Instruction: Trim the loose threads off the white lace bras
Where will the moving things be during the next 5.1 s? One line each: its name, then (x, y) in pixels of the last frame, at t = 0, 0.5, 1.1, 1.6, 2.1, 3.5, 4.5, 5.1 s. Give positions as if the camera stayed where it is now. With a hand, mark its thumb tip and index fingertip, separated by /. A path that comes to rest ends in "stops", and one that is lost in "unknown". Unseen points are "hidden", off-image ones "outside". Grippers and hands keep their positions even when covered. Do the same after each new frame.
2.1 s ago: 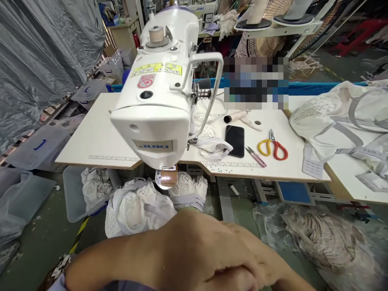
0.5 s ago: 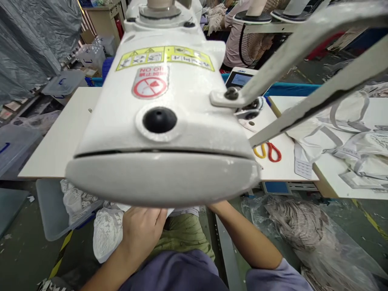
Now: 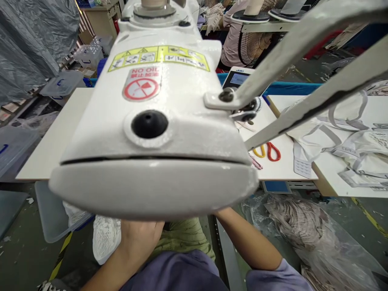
white lace bra: (169, 209) (170, 205) (172, 202) (173, 204) (170, 207) (171, 237) (172, 231) (166, 223)
left hand: (161, 204)/(165, 196) (157, 207)/(161, 202) (161, 208)/(165, 202) (159, 208)/(164, 202) (153, 208)/(158, 204) (156, 235)/(167, 238) (168, 238)/(173, 236) (163, 218)/(163, 217)
right hand: (175, 174)/(179, 181) (174, 173)/(173, 173) (177, 175)/(176, 176) (178, 176)/(176, 176) (179, 185)/(178, 187) (187, 267)/(176, 269) (184, 241)/(179, 243) (250, 161)/(250, 161)

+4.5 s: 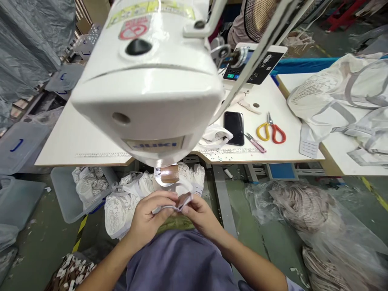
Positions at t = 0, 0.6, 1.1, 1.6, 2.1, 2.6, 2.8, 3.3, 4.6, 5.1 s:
pink thread snips: (255, 143) (250, 142) (224, 163) (179, 199) (177, 199) (196, 192) (199, 201) (186, 201) (248, 142) (254, 142)
white lace bra: (173, 202) (168, 197) (160, 203) (162, 205) (164, 204) (162, 203) (166, 202) (167, 207) (149, 188) (152, 192)
left hand: (169, 207)/(173, 205) (165, 192)/(165, 193) (165, 196)/(166, 195) (168, 200)/(169, 200) (171, 199)/(171, 201) (169, 198)/(168, 198) (168, 203)/(169, 202) (163, 209)/(168, 213) (150, 191)/(149, 193) (154, 190)/(156, 194)
right hand: (184, 209)/(179, 213) (249, 142)/(250, 143) unknown

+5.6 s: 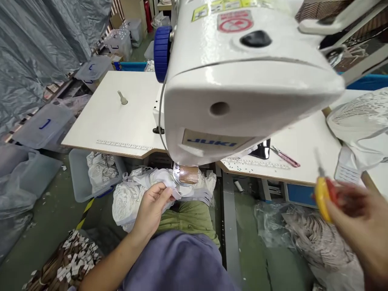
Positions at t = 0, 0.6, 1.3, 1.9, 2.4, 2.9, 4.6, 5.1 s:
red and yellow scissors: (324, 190) (203, 212) (202, 212) (222, 215) (301, 155) (307, 154) stops
white lace bra: (165, 184) (167, 189) (170, 189) (171, 188) (183, 202) (164, 199) (231, 257) (211, 210)
left hand: (173, 187)/(175, 189) (175, 193)/(177, 199) (176, 191)/(175, 200) (175, 192)/(176, 199) (201, 215)/(198, 219) (149, 194)/(158, 188) (205, 250)/(213, 239) (153, 184)/(159, 175)
right hand: (320, 194)/(324, 181) (207, 222)/(204, 208) (206, 221)/(203, 208) (224, 222)/(220, 210) (305, 155)/(311, 155) (174, 221)/(169, 201) outside (251, 218)/(242, 208)

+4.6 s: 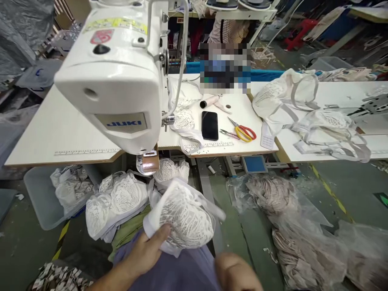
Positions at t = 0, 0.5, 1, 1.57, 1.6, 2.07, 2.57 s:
white lace bra: (181, 217) (176, 191) (165, 169) (170, 175) stops
white lace bra: (116, 202) (116, 202) (116, 202) (99, 205) (99, 207) (93, 212) (41, 218)
left hand: (169, 223)/(177, 213) (125, 184)/(130, 175) (142, 181)/(143, 181) (125, 219)/(127, 205) (125, 219)/(127, 205) (127, 220)/(131, 213) (94, 228)/(99, 220)
right hand: outside (210, 190)/(205, 184) (202, 168)/(203, 170) (136, 190)/(138, 180) (131, 188)/(134, 179) (131, 181)/(134, 180) (145, 178)/(146, 180)

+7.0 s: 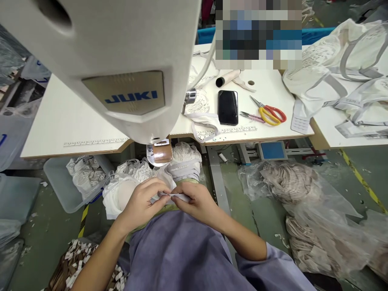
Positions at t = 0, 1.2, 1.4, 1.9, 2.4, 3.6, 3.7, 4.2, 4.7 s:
red and yellow scissors: (269, 113) (269, 113) (256, 108) (278, 114) (196, 193) (194, 193) (194, 193) (200, 193) (214, 185)
white lace bra: (142, 194) (149, 188) (140, 196) (140, 194) stops
left hand: (169, 195)/(171, 196) (167, 179)/(166, 178) (164, 178)/(164, 180) (160, 178)/(162, 179) (163, 180)/(165, 180) (166, 180)/(167, 182) (166, 180)/(167, 182) (163, 179)/(164, 183) (159, 174)/(162, 187)
right hand: (173, 197)/(172, 199) (238, 129)/(233, 127) (263, 109)/(262, 108) (273, 118)/(282, 111) (200, 202)/(195, 187) (198, 200)/(192, 189) (198, 200)/(193, 189) (204, 200)/(198, 186) (214, 186)/(212, 176)

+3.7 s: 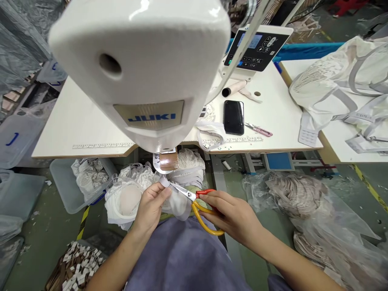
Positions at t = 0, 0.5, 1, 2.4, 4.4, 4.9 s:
red and yellow scissors: (199, 203) (205, 203) (220, 195) (281, 128) stops
white lace bra: (150, 198) (150, 198) (148, 199) (155, 194) (175, 172) (187, 159)
left hand: (172, 187)/(172, 189) (169, 186)/(170, 191) (166, 181)/(167, 195) (169, 188)/(167, 186) (117, 172)/(119, 169) (164, 170)/(162, 167)
right hand: (203, 210)/(198, 199) (209, 210)/(204, 195) (219, 196)/(217, 186) (177, 187)/(179, 189) (230, 168)/(227, 165) (216, 164)/(216, 165)

